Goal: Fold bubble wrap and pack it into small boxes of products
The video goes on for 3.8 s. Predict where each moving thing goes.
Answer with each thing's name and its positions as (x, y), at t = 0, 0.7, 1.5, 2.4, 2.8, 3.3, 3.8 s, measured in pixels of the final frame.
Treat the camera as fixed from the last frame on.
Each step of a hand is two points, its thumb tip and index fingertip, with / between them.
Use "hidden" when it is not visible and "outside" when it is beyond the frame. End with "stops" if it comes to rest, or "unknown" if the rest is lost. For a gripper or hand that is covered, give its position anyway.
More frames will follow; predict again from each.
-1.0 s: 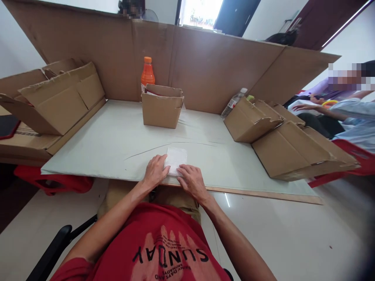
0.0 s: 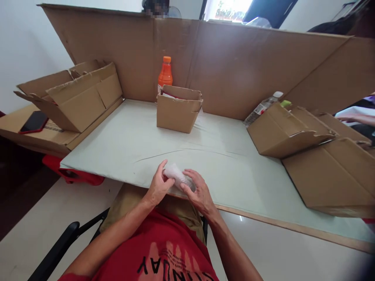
bubble wrap strip: (178, 176) (202, 170) (170, 140) (185, 132) (185, 132) hidden hidden
small cardboard box with white snack packets: (179, 110) (184, 108) (177, 124) (189, 134) (223, 156) (289, 180) (318, 176)
left hand: (173, 178)/(167, 161) (174, 103)/(181, 88) (166, 144)/(178, 126) (170, 144)/(165, 133) (189, 155)/(187, 149) (226, 175)/(227, 161) (228, 184)/(233, 179)
right hand: (181, 184)/(181, 173) (203, 169)/(201, 169) (177, 136)/(176, 139) (202, 152)/(204, 148) (237, 193)/(258, 170) (282, 199)/(335, 206) (304, 204)/(342, 210)

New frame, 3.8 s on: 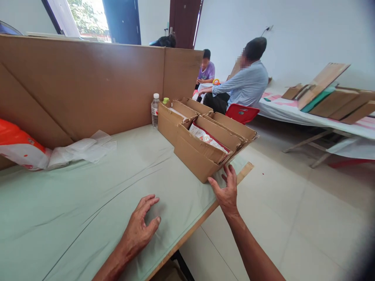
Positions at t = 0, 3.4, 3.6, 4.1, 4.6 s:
small cardboard box with white snack packets: (205, 148) (182, 150) stops
small cardboard box with red snack packets: hidden (77, 231) (45, 200) (54, 184) (55, 181)
left hand: (157, 217)/(161, 201) outside (5, 249)/outside (23, 227)/(10, 222) (15, 227)/(8, 222)
right hand: (210, 178)/(224, 165) (110, 250)/(112, 229) (84, 206)/(85, 190) (89, 157)/(87, 158) unknown

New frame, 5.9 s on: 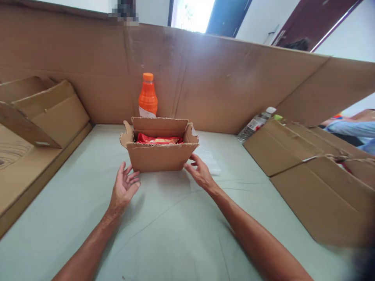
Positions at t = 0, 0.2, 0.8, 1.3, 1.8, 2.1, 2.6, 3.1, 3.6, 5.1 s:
small cardboard box with red snack packets: (159, 146) (159, 147) (159, 147) (159, 147) (159, 147) (159, 147) (159, 147) (159, 147) (159, 147) (181, 192)
bubble wrap strip: (208, 162) (205, 164) (207, 181) (207, 207) (206, 215) (206, 220) (206, 231) (203, 233) (202, 249) (289, 223)
left hand: (140, 180)/(124, 160) (137, 178)/(124, 161) (127, 187)/(114, 169) (185, 240)/(186, 211) (195, 259)/(204, 239) (189, 248)/(196, 228) (193, 258)/(201, 237) (192, 256)/(199, 233) (189, 259)/(195, 233) (173, 221)/(199, 208)
right hand: (187, 162)/(186, 154) (206, 160)/(201, 156) (214, 207)/(208, 206) (219, 244)/(214, 237) (213, 256)/(204, 252) (222, 272)/(216, 261) (226, 275)/(221, 259) (221, 265)/(214, 248) (217, 266)/(208, 249) (281, 231)/(273, 220)

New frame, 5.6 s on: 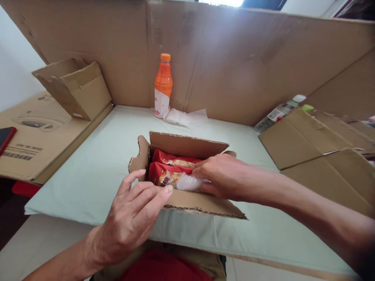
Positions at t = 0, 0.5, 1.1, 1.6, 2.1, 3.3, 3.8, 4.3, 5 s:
small cardboard box with red snack packets: (182, 173) (182, 168) (229, 176) (252, 150) (279, 141) (281, 139) stops
small cardboard box with red snack packets: (76, 89) (76, 89) (76, 89) (76, 89) (76, 89) (76, 89) (76, 89) (85, 86) (145, 158)
left hand: (151, 201)/(169, 192) (133, 194)/(118, 170) (188, 190)/(185, 174) (235, 163)/(220, 142) (256, 154)/(254, 142) (192, 243)/(202, 231) (122, 122)/(128, 113) (81, 81)/(75, 66) (101, 180)/(87, 155)
right hand: (201, 182)/(205, 187) (272, 176)/(263, 171) (245, 205)/(244, 202) (256, 192)/(263, 178) (268, 179)/(274, 166) unknown

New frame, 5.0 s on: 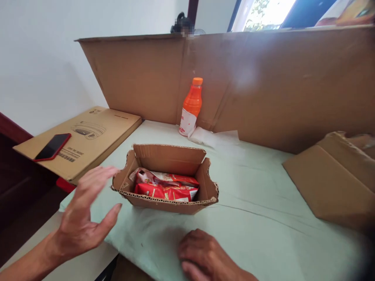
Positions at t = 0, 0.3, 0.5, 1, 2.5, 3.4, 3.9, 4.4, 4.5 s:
small cardboard box with red snack packets: (166, 183) (158, 181) (162, 169) (166, 155) (181, 160) stops
bubble wrap strip: (204, 137) (204, 137) (204, 137) (208, 138) (246, 206) (245, 239) (226, 244) (237, 224) (240, 222)
left hand: (120, 200)/(113, 173) (136, 201)/(131, 189) (150, 191)/(144, 184) (159, 178)/(149, 166) (146, 192)/(131, 170) (233, 251)/(224, 219) outside/(214, 254) (216, 238)/(220, 245) (214, 230)/(218, 238)
right hand: (184, 265)/(181, 268) (201, 219)/(198, 195) (198, 201)/(196, 178) (213, 152)/(212, 141) (296, 248)/(287, 235) (270, 197)/(264, 192) (237, 200)/(233, 187) (270, 261)/(254, 241) (287, 273)/(268, 253)

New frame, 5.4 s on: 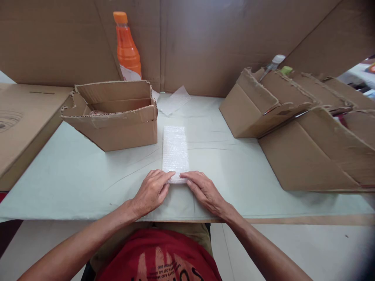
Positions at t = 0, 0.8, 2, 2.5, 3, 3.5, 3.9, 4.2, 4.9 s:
bubble wrap strip: (175, 155) (176, 150) (175, 153) (177, 157) (177, 157) (178, 157) (177, 155) (176, 155) (167, 176)
left hand: (167, 183)/(177, 174) (154, 183)/(164, 162) (160, 172)/(169, 159) (165, 164)/(172, 158) (165, 161)/(180, 163) (161, 162)/(176, 163) (166, 182)/(177, 174) (167, 175)/(177, 171) (161, 187)/(166, 173)
right hand: (189, 182)/(179, 176) (182, 178)/(176, 173) (182, 179)/(174, 177) (195, 167)/(188, 157) (217, 167)/(198, 153) (186, 176)/(182, 166) (189, 172)/(185, 166) (186, 178)/(180, 172) (180, 185)/(173, 175)

